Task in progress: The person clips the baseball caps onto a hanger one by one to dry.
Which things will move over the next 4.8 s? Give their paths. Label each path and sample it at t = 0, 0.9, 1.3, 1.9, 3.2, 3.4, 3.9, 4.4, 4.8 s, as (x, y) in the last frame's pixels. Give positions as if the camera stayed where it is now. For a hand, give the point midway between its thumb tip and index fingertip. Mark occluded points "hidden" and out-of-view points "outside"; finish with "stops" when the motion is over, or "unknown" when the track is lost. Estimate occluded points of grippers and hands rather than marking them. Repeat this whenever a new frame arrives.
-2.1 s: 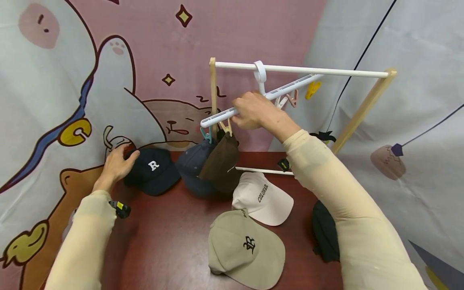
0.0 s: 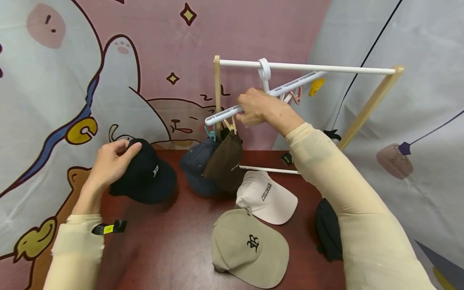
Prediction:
navy cap with white R: (145, 173) (145, 171) (173, 185) (228, 188) (247, 167) stops
left hand: (138, 152) (135, 149) (163, 162) (234, 163) (255, 136) (255, 135) (252, 133) stops

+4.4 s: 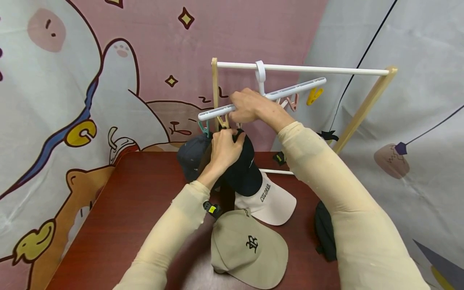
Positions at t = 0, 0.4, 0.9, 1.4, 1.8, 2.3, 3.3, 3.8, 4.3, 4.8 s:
right hand: (241, 112) (240, 111) (240, 111) (241, 111) (241, 112) (240, 116) (238, 113) (234, 108) (263, 100) (277, 93)

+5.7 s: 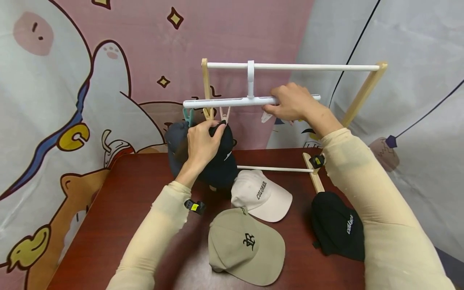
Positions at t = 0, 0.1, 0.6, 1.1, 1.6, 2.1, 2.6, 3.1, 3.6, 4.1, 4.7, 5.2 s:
navy cap with white R: (221, 160) (221, 159) (224, 157) (230, 154) (222, 149) stops
khaki cap with black logo: (245, 245) (245, 245) (245, 245) (245, 245) (245, 245) (245, 245) (245, 245) (245, 244) (241, 246) (228, 241) (240, 218) (266, 189)
left hand: (228, 123) (228, 123) (228, 125) (228, 134) (220, 163) (220, 200) (223, 225) (225, 226) (224, 226) (228, 216) (246, 198) (272, 165)

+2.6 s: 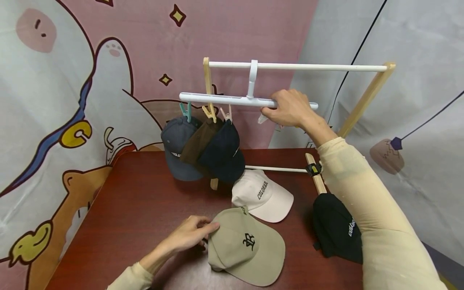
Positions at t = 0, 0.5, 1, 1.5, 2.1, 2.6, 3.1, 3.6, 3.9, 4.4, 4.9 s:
khaki cap with black logo: (245, 245) (245, 245) (241, 247) (227, 242) (240, 220) (267, 191) (270, 176) (265, 168) (264, 167) (263, 164) (262, 162)
left hand: (223, 225) (225, 227) (224, 226) (228, 217) (246, 200) (274, 167) (283, 149) (280, 142) (278, 139) (278, 137) (278, 135)

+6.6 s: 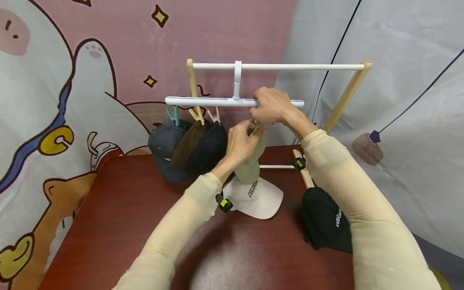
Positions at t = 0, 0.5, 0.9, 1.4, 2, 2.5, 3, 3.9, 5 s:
khaki cap with black logo: (249, 159) (248, 158) (247, 158) (246, 158) (246, 157) (248, 157) (248, 145) stops
white cap with lettering: (252, 196) (252, 196) (252, 196) (252, 196) (252, 196) (252, 196) (252, 196) (253, 195) (249, 206)
left hand: (266, 130) (264, 129) (264, 128) (262, 128) (263, 128) (260, 128) (250, 145) (230, 187) (234, 195)
right hand: (263, 110) (264, 110) (263, 110) (267, 107) (276, 110) (273, 113) stops

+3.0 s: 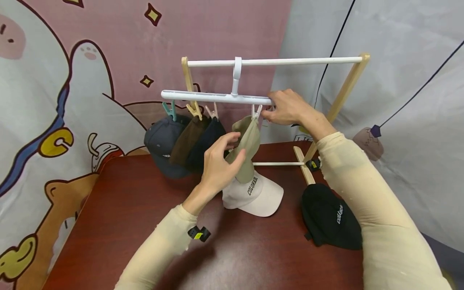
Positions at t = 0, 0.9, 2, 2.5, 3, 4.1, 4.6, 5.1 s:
white cap with lettering: (253, 193) (252, 192) (248, 204) (242, 210) (238, 214) (251, 210) (265, 221) (269, 194)
left hand: (247, 142) (229, 185) (233, 193) (229, 194) (235, 195) (266, 188) (283, 195) (285, 169)

